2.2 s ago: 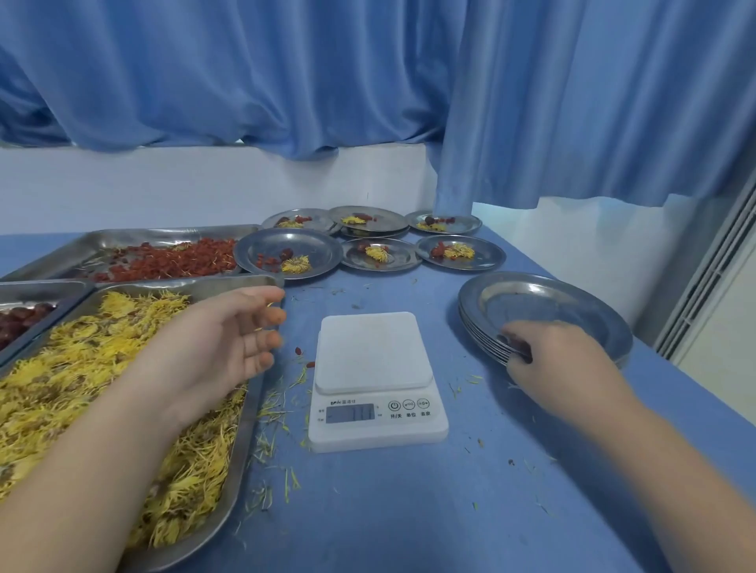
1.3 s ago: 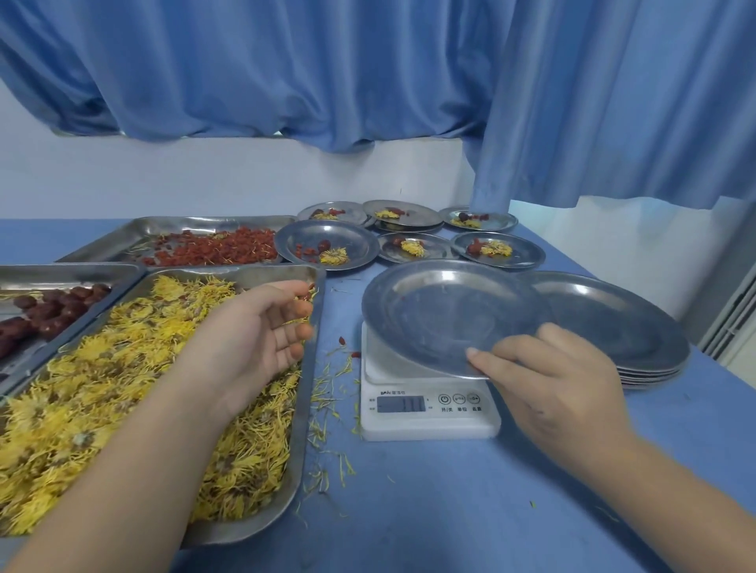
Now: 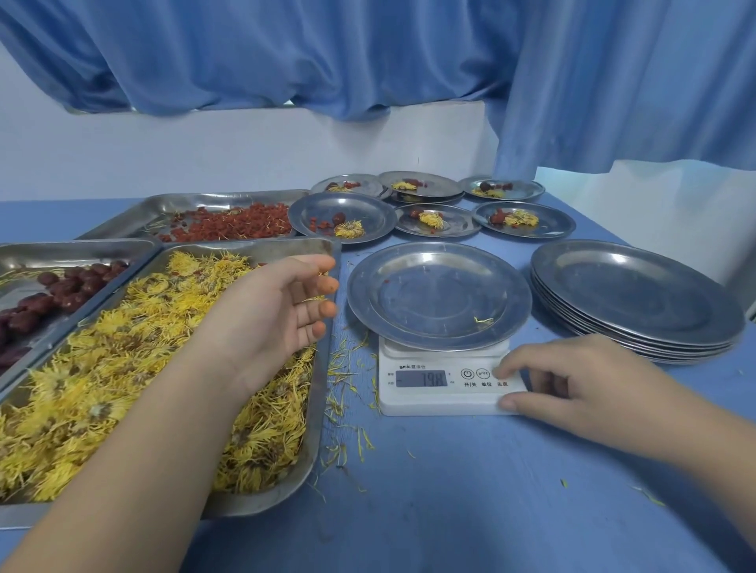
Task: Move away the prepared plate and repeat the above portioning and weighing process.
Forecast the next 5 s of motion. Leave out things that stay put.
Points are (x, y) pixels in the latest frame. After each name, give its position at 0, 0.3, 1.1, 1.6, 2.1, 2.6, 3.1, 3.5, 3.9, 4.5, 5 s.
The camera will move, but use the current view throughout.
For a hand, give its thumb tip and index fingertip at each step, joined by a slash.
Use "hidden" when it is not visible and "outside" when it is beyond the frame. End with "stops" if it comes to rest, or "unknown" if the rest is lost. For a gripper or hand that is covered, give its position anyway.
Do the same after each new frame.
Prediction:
pinch of yellow chrysanthemum flowers: hidden hidden hidden hidden hidden (231, 275) (202, 301) (191, 295) (195, 281) (423, 257) (434, 319)
left hand: (318, 265)/(337, 258) (321, 266)/(340, 260) (323, 258)/(343, 255) (222, 240)/(237, 234) (243, 294)/(256, 289) (236, 269)/(247, 272) (213, 322)/(200, 306) (181, 308)/(178, 292) (194, 283)/(200, 267) (426, 265)/(440, 250) (386, 253)/(400, 244)
right hand: (505, 408)/(497, 384) (501, 405)/(501, 385) (514, 356)/(500, 370) (503, 356)/(492, 377) (497, 375)/(476, 392) (498, 379)/(476, 396) (496, 381)/(475, 401) (496, 381)/(468, 383) (496, 382)/(475, 398) (509, 365)/(484, 382) (480, 375)/(459, 392)

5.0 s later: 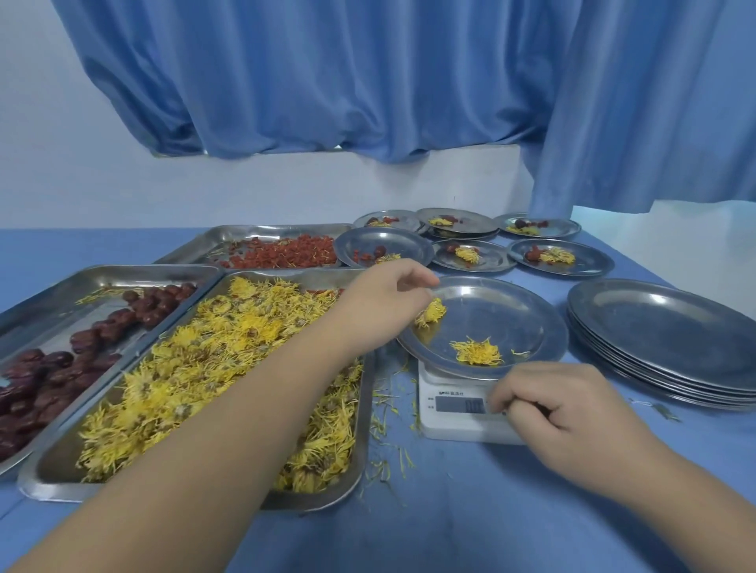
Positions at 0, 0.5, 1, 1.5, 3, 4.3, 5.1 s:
dried red date: hidden hidden hidden (130, 341) hidden (458, 342) (458, 342)
left hand: (430, 286)/(443, 278) (219, 273)/(232, 271) (121, 349)/(145, 345) (121, 352)/(140, 336) (357, 263)/(361, 257) (323, 265)/(319, 276) (313, 282)/(317, 283)
right hand: (518, 403)/(498, 419) (421, 388)/(398, 409) (424, 401)/(405, 421) (426, 410)/(410, 430) (469, 332)/(445, 347) (475, 254)/(460, 272) (478, 255)/(465, 273)

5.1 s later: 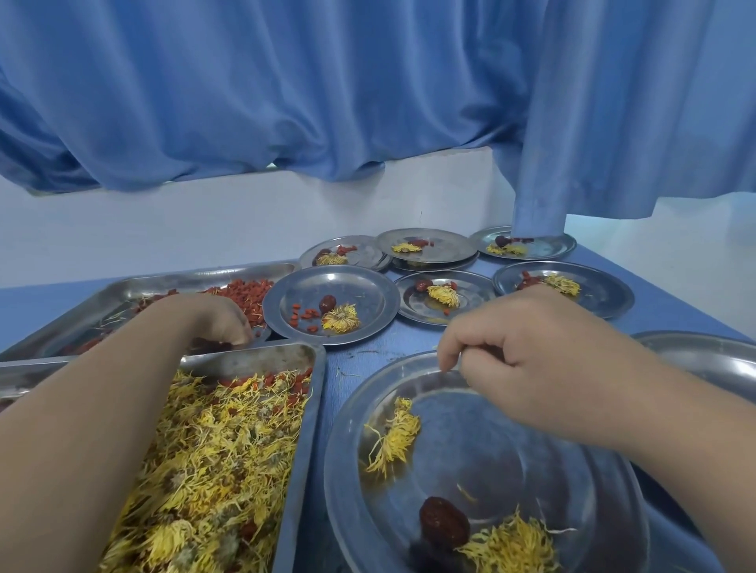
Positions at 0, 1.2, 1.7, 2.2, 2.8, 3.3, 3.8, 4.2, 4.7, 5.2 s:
pinch of goji berries: hidden hidden hidden (224, 330) (275, 322) (466, 381) (472, 419) stops
left hand: (235, 359)/(243, 358) (219, 354)/(209, 356) (211, 329)/(205, 318) (214, 329)/(216, 332) (279, 322)/(290, 313) (485, 361)/(504, 371) (448, 342)/(467, 347) (492, 405)/(498, 365) (511, 373)/(507, 365) (496, 398)/(494, 378)
right hand: (462, 347)/(443, 379) (473, 345)/(451, 371) (472, 343)/(454, 369) (480, 339)/(454, 365) (502, 309)/(465, 334) (571, 261)/(523, 291) (624, 263)/(560, 299) (709, 461)/(645, 492) (716, 530)/(644, 547) (692, 536)/(630, 562)

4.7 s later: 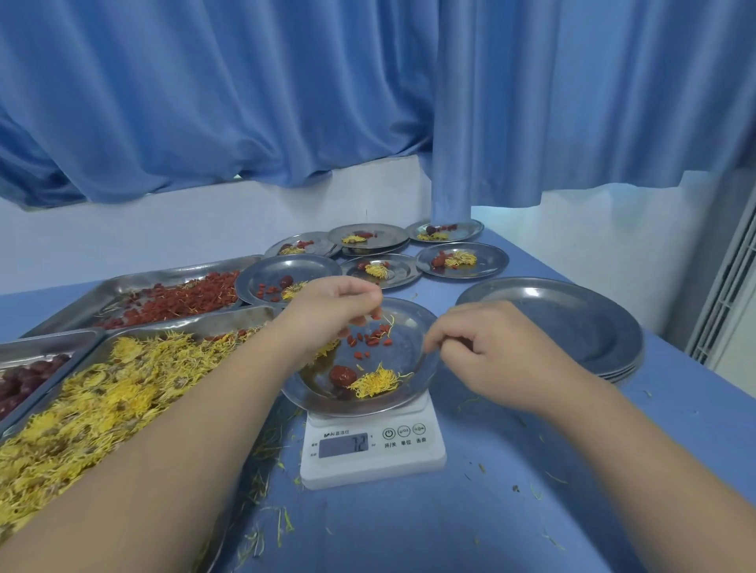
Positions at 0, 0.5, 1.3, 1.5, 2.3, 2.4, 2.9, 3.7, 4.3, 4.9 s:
round steel plate: (363, 354) (363, 354) (363, 354) (363, 354) (363, 354) (361, 351) (364, 274) (364, 263) stops
left hand: (380, 293)/(382, 293) (371, 308)/(372, 298) (349, 290)/(363, 299) (319, 321)/(351, 297) (239, 334)/(252, 330) (230, 333)/(245, 328) (208, 326)/(225, 321) (159, 322)/(187, 311) (190, 318)/(207, 311) (243, 328)/(258, 326)
right hand: (449, 341)/(422, 355) (447, 351)/(423, 369) (452, 347)/(428, 365) (449, 350)/(425, 368) (435, 360)/(433, 352) (435, 356)/(431, 349) (419, 283)/(417, 273) (394, 274)/(389, 269) (383, 282)/(393, 283) (402, 301)/(406, 305)

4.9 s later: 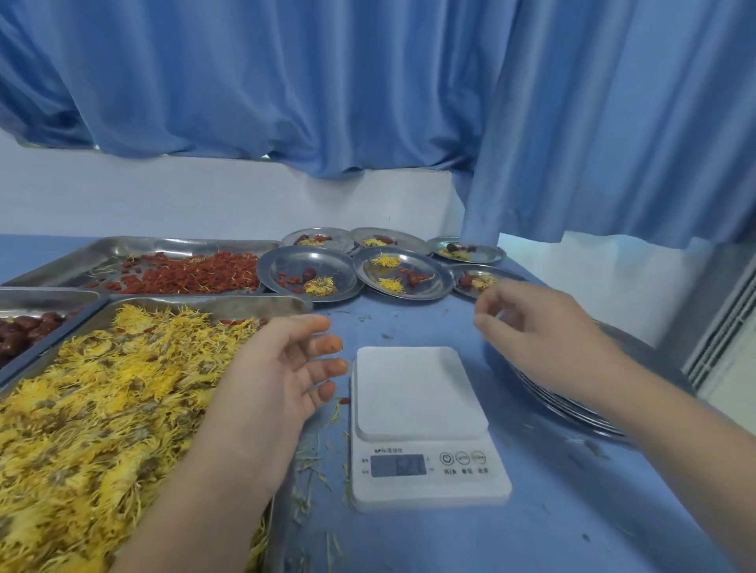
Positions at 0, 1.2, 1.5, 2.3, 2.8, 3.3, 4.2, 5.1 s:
round steel plate: (638, 360) (610, 355) (569, 331) (429, 371) (420, 365) stops
left hand: (318, 320)/(332, 321) (321, 335)/(336, 335) (323, 332)/(339, 334) (308, 324)/(319, 317) (309, 328)/(320, 318) (312, 328)/(322, 321) (318, 329)/(327, 323) (331, 325)/(336, 324)
right hand: (478, 318)/(482, 323) (557, 385)/(555, 383) (595, 362)/(571, 352) (492, 382)/(481, 397) (459, 425)/(468, 407) (494, 505)/(479, 465) (481, 510)/(493, 479) (470, 350)/(494, 369)

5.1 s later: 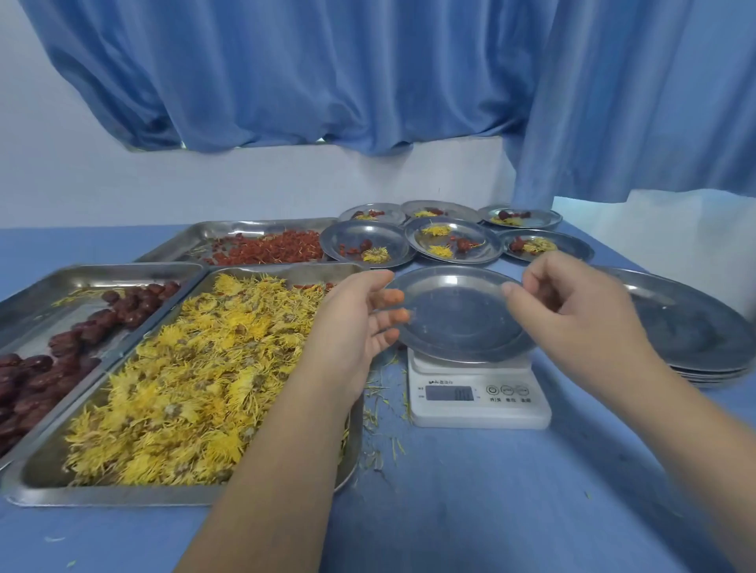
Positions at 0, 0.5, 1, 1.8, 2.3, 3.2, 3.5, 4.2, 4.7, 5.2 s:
yellow chrysanthemum flower: hidden hidden (262, 385) (426, 294) (456, 327) stops
dried red date: hidden hidden hidden hidden hidden hidden (101, 319) (394, 303) (414, 307) (440, 289)
left hand: (389, 275)/(393, 275) (313, 289)/(321, 308) (270, 385)/(249, 376) (417, 292)/(426, 296) (444, 312)/(463, 282) (80, 357)/(121, 351) (119, 324)/(123, 326) (398, 304)/(417, 295) (415, 303)/(436, 276) (277, 224)/(285, 219)
right hand: (510, 289)/(531, 306) (476, 342)/(507, 356) (468, 342)/(509, 359) (501, 315)/(548, 337) (480, 331)/(530, 347) (402, 379)/(413, 398) (408, 379)/(421, 396) (491, 303)/(492, 328) (470, 311)/(479, 338) (407, 222)/(418, 243)

